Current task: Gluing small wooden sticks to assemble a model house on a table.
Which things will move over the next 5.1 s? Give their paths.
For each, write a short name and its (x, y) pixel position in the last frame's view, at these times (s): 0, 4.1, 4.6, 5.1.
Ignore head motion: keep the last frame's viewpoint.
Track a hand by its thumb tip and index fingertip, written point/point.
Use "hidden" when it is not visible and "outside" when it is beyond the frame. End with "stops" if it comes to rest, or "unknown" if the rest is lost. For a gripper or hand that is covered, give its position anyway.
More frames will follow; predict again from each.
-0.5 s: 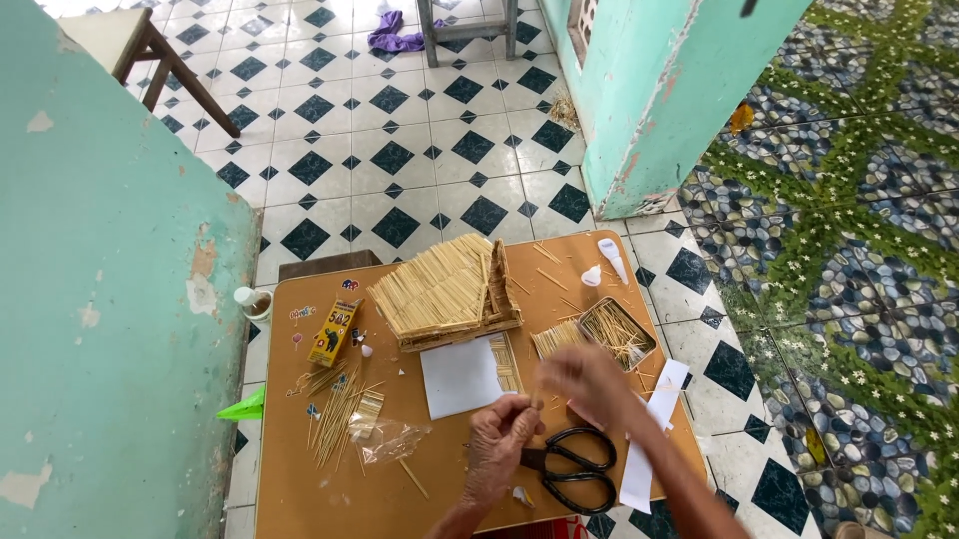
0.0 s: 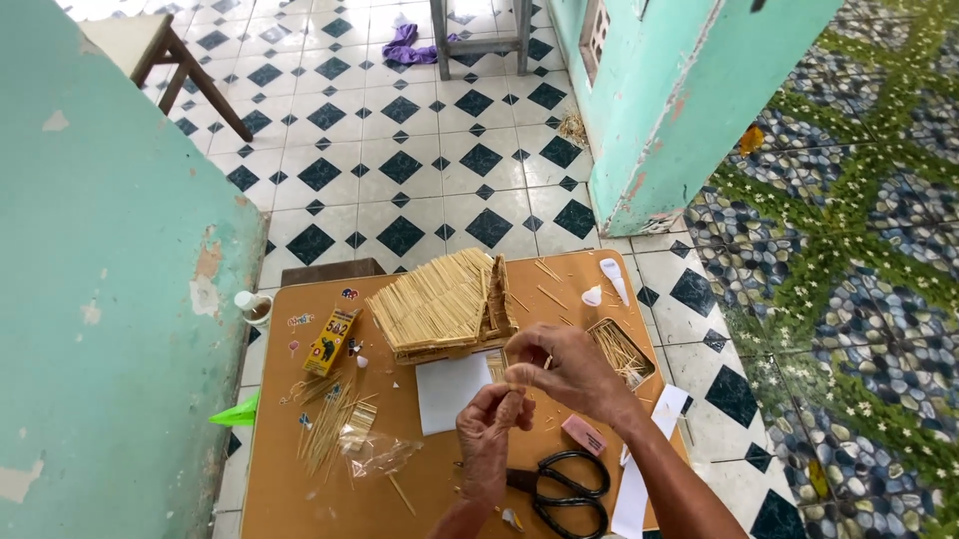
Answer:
small piece of joined wooden sticks: (515, 383) (386, 401) (428, 411) (474, 399)
left hand: (519, 394)/(523, 389) (393, 420)/(390, 412) (433, 427)/(436, 420) (481, 412)/(483, 407)

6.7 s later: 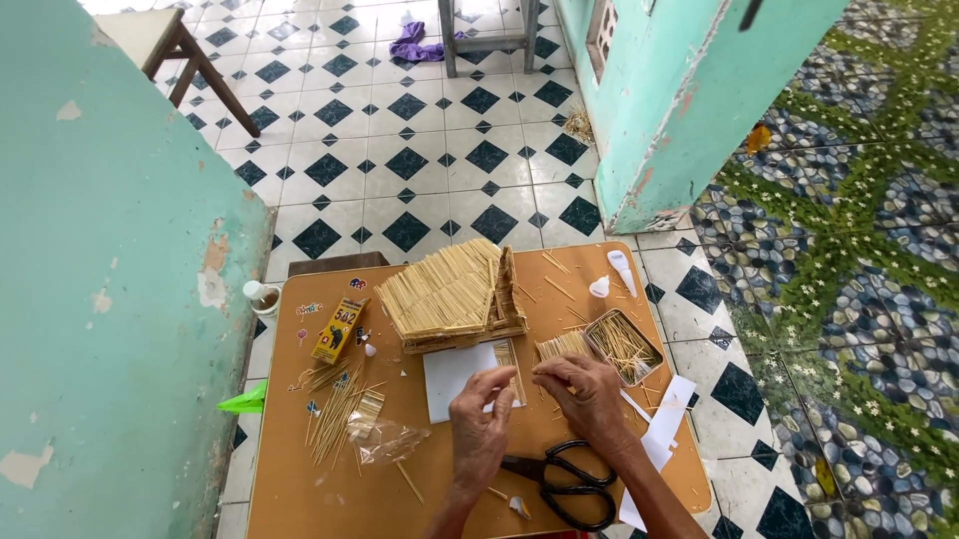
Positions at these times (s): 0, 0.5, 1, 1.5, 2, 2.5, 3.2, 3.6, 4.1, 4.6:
thin wooden stick: hidden hidden hidden hidden (535, 379) (540, 382) (538, 384) (520, 383) stops
left hand: (510, 390)/(515, 370) (483, 397)/(495, 392) (504, 398)/(506, 382) (501, 387)/(501, 384) (500, 411)/(495, 385) (497, 412)/(491, 385) (493, 404)/(492, 386) (492, 405)/(496, 381) (490, 405)/(495, 382) (491, 406)/(495, 393)
right hand: (531, 377)/(532, 370) (537, 377)/(537, 373) (521, 386)/(519, 383) (492, 383)/(493, 382) (530, 384)/(531, 378) (533, 385)/(536, 380) (532, 388)/(535, 382) (519, 386)/(523, 381) (514, 378)/(516, 372) (517, 379)/(520, 374)

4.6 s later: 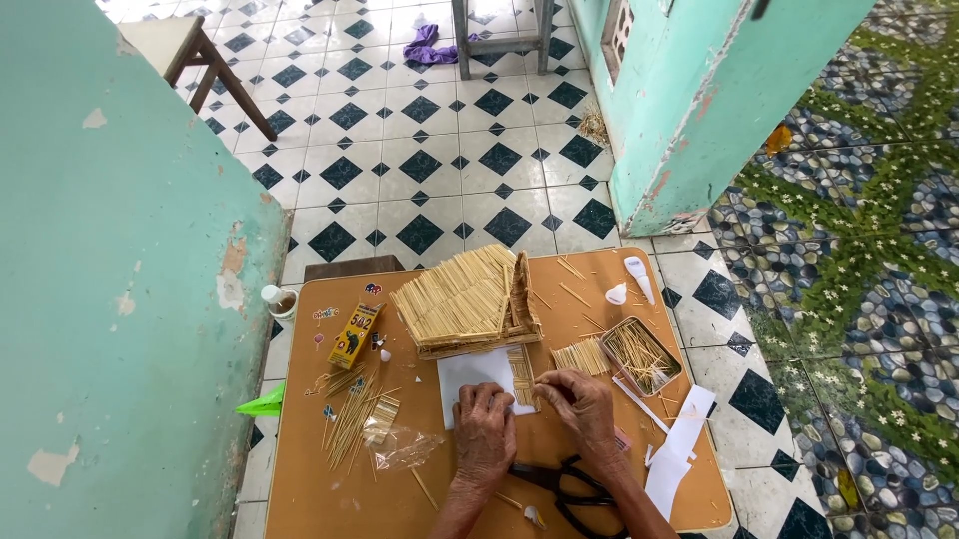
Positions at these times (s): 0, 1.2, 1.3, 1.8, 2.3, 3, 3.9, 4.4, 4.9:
thin wooden stick: hidden (526, 391) (529, 392) (498, 389) (503, 393) (501, 387) (516, 403) stops
left hand: (508, 415)/(511, 401) (533, 398)/(535, 395) (534, 398)/(536, 399) (505, 402)/(508, 402) (509, 404)/(511, 411) (505, 401)/(509, 405) (518, 415)/(519, 427) stops
right hand: (534, 389)/(537, 383) (536, 387)/(532, 387) (541, 387)/(536, 385) (554, 380)/(549, 384) (551, 385)/(551, 386) (552, 386)/(550, 387) (547, 389)/(549, 390) stops

